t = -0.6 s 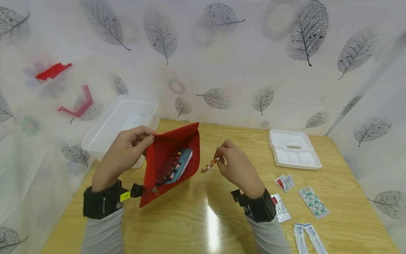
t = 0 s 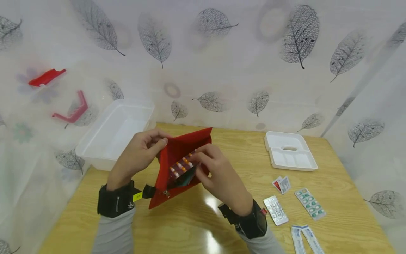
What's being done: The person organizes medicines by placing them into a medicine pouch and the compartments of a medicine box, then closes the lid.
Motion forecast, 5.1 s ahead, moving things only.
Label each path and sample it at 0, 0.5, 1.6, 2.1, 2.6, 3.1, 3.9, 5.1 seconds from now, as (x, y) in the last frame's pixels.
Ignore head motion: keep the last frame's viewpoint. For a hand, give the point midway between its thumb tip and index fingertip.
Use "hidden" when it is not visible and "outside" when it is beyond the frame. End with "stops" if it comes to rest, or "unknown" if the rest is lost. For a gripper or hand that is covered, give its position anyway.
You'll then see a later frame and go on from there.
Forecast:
red zippered medicine pouch: (181, 166) (179, 169) (182, 169) (189, 166) (189, 165) (184, 174) (200, 158) (123, 119)
orange capsule blister pack: (183, 165) (178, 173) hidden hidden hidden hidden hidden hidden
left hand: (169, 141) (171, 143) (176, 143) (183, 165) (181, 166) (179, 166) (173, 156) (86, 108)
right hand: (193, 164) (183, 168) (170, 191) (177, 180) (184, 172) (199, 160) (241, 139) (224, 146)

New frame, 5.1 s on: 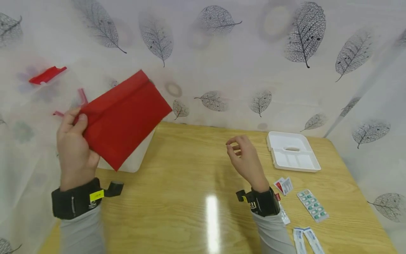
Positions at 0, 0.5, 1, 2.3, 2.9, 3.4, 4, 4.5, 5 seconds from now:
red zippered medicine pouch: (124, 119) (124, 124) (124, 129) (133, 128) (124, 136) stops
white compartment tray: (293, 151) (293, 151) (293, 151) (293, 151) (293, 151) (293, 151) (292, 149) (260, 152) (224, 163)
right hand: (226, 146) (224, 149) (220, 152) (230, 161) (262, 177) (280, 177) (292, 176) (289, 178) (283, 180)

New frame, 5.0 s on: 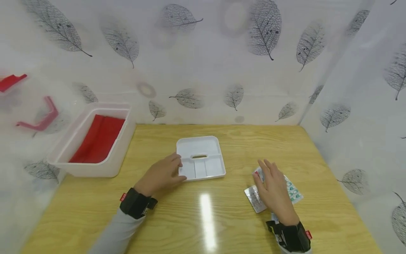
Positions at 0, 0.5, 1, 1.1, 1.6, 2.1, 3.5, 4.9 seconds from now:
white compartment tray: (200, 158) (181, 165) stops
silver blister pack: (255, 199) (255, 199) (253, 200) (251, 195) (249, 193) (237, 184) (189, 171) (190, 171)
left hand: (183, 175) (161, 179) (157, 164) (157, 167) (160, 167) (162, 163) (164, 158) (161, 153)
right hand: (256, 169) (252, 172) (250, 189) (248, 193) (245, 193) (235, 182) (190, 170) (252, 173)

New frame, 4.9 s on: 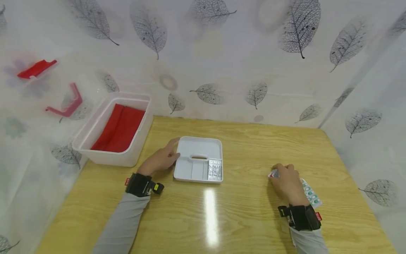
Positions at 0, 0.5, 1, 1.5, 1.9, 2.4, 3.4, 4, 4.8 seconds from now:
small red and white sachets: (274, 174) (262, 168) (257, 168) (240, 163) (207, 163) (183, 169) stops
right hand: (271, 174) (264, 175) (255, 168) (235, 166) (208, 161) (182, 170) (190, 169) (262, 176) (307, 191)

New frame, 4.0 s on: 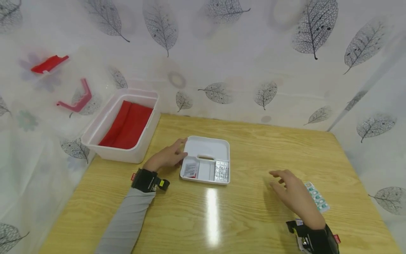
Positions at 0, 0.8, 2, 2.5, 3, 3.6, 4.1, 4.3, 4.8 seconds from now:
green pill blister pack: (318, 198) (315, 192) (271, 170) (228, 151) (206, 147) (207, 148) stops
right hand: (269, 177) (315, 195) (273, 173) (229, 153) (206, 147) (207, 148) (220, 152) (229, 159) (261, 185)

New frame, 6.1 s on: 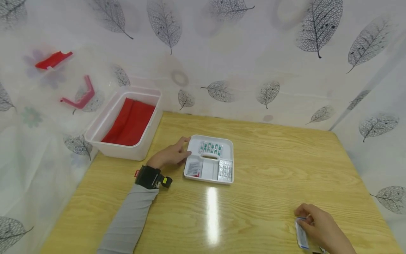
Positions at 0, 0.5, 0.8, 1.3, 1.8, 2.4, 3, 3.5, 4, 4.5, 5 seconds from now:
white and blue wrapped bandage strip: (301, 234) (276, 220) (262, 208) (236, 191) (214, 170) (207, 169) stops
right hand: (296, 220) (278, 210) (262, 197) (235, 181) (216, 163) (209, 162) (213, 158) (235, 165) (262, 181) (294, 207) (311, 226)

